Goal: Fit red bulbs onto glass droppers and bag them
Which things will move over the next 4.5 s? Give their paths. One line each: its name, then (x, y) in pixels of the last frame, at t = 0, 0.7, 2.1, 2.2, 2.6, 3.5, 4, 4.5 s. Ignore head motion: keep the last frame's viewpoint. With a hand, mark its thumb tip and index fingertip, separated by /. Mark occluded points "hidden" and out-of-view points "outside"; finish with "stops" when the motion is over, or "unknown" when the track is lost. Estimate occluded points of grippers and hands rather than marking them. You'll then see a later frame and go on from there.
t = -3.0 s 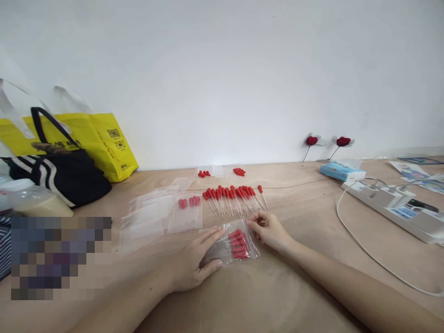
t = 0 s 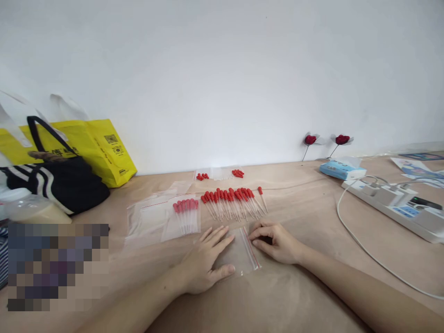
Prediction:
glass dropper with red bulb: (262, 197) (262, 197) (265, 220) (265, 219) (267, 216) (237, 251) stops
glass dropper with red bulb: hidden hidden hidden hidden hidden (253, 199) (252, 198) (275, 212)
left hand: (235, 269)/(237, 237) (232, 269)/(235, 235) (227, 264)/(232, 236) (227, 264)/(232, 235) unknown
right hand: (256, 242)/(248, 244) (265, 298)/(237, 264) (271, 206)/(271, 202) (271, 206)/(272, 203) (275, 204)/(276, 201) (254, 206)/(254, 210) (248, 187)/(250, 191) (280, 195)/(282, 203)

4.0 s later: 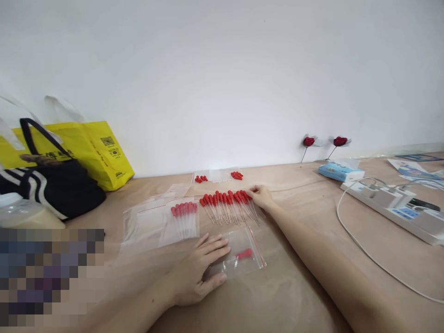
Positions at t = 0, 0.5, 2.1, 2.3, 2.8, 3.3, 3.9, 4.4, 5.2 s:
glass dropper with red bulb: (251, 201) (275, 215) (235, 255) stops
glass dropper with red bulb: hidden (254, 202) (257, 199) (271, 201) (250, 233) (243, 244) (236, 249) stops
glass dropper with red bulb: hidden hidden hidden hidden hidden (250, 204) (250, 200) (259, 199) (272, 217)
left hand: (224, 278)/(234, 250) (224, 272)/(234, 250) (224, 274)/(231, 241) stops
right hand: (246, 190)/(249, 193) (280, 198)/(281, 206) (256, 199)/(254, 193) (268, 200)/(268, 189) (257, 224)/(257, 220) (246, 242)/(246, 244) (241, 193)/(246, 195) (259, 185)/(259, 189) (280, 205)/(280, 207)

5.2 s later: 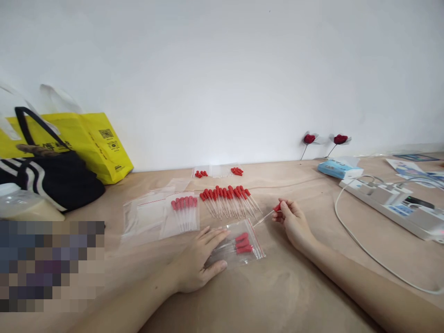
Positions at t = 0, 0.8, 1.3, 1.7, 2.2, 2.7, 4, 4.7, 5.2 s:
clear zip bag: (235, 245) (234, 245) (235, 244) (235, 244) (235, 245) (234, 245) (223, 249) (182, 216) (179, 216)
glass dropper with red bulb: (271, 212) (237, 236) (234, 239) (234, 239) (234, 239) (234, 239) hidden hidden hidden
glass dropper with red bulb: hidden (251, 197) (251, 197) (258, 202) (270, 210) (249, 223) hidden hidden hidden
left hand: (225, 264)/(232, 234) (224, 263)/(231, 228) (224, 264)/(233, 231) (223, 264)/(232, 230) (224, 264)/(233, 231) (225, 264)/(234, 231) (230, 241)/(224, 239) (166, 203)/(152, 196) (156, 209)/(138, 206)
right hand: (280, 200)/(280, 202) (245, 230)/(247, 236) (254, 196)/(256, 197) unknown

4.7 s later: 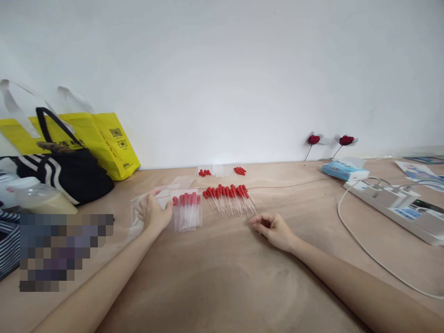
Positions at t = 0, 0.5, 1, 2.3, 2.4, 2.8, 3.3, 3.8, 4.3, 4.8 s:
clear zip bag: hidden (149, 210) hidden (219, 241) (219, 241) (217, 242) (221, 245) (221, 244) (223, 244) (228, 242)
glass dropper with red bulb: hidden hidden hidden hidden hidden hidden hidden (243, 192) (237, 189) (267, 214)
left hand: (171, 199)/(158, 192) (161, 204)/(144, 202) unknown
right hand: (253, 226)/(249, 226) (252, 227)/(248, 228) (252, 227)/(248, 229) (245, 265)/(235, 250) (248, 277)/(233, 251) (252, 289)/(229, 253) (256, 284)/(236, 261) (234, 186)/(237, 186) (233, 180)/(235, 183) (275, 198)/(274, 205)

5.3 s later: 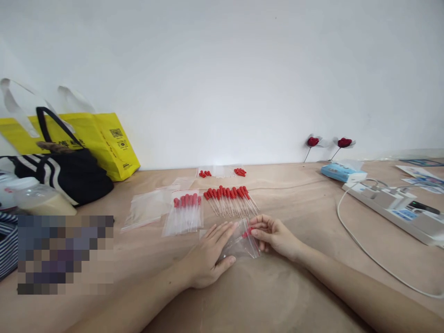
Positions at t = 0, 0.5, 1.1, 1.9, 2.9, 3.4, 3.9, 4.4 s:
glass dropper with red bulb: (242, 237) (235, 246) stops
glass dropper with red bulb: hidden hidden (245, 191) (269, 214) (234, 240) stops
glass dropper with red bulb: hidden hidden hidden hidden hidden (251, 200) (273, 206) (267, 218)
left hand: (232, 258)/(238, 226) (216, 264)/(225, 236) (220, 263)/(230, 237) (220, 262)/(228, 234) stops
right hand: (252, 232)/(253, 226) (252, 228)/(249, 219) (240, 184)/(241, 188) (276, 200)/(275, 206) (252, 213)/(256, 211) (249, 203)/(254, 205) (260, 216)/(267, 196) (265, 214)/(267, 210)

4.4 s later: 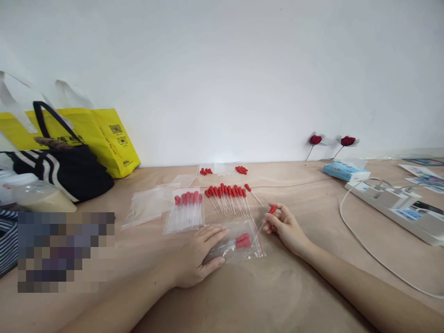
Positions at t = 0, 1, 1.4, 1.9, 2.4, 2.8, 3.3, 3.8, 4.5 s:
glass dropper with red bulb: (268, 216) (249, 236) (241, 241) (237, 246) (237, 246) (237, 246) hidden hidden hidden
glass dropper with red bulb: (252, 192) (252, 192) (252, 192) (251, 192) (270, 195) (265, 218) (240, 231) (236, 237) (234, 235)
right hand: (267, 212)/(268, 209) (258, 235)/(254, 237) (253, 238)/(247, 239) (256, 197)/(255, 197) (266, 194)/(270, 180) (270, 212)/(270, 210) (250, 229)/(250, 225) (246, 233)/(248, 231) (244, 188)/(245, 189)

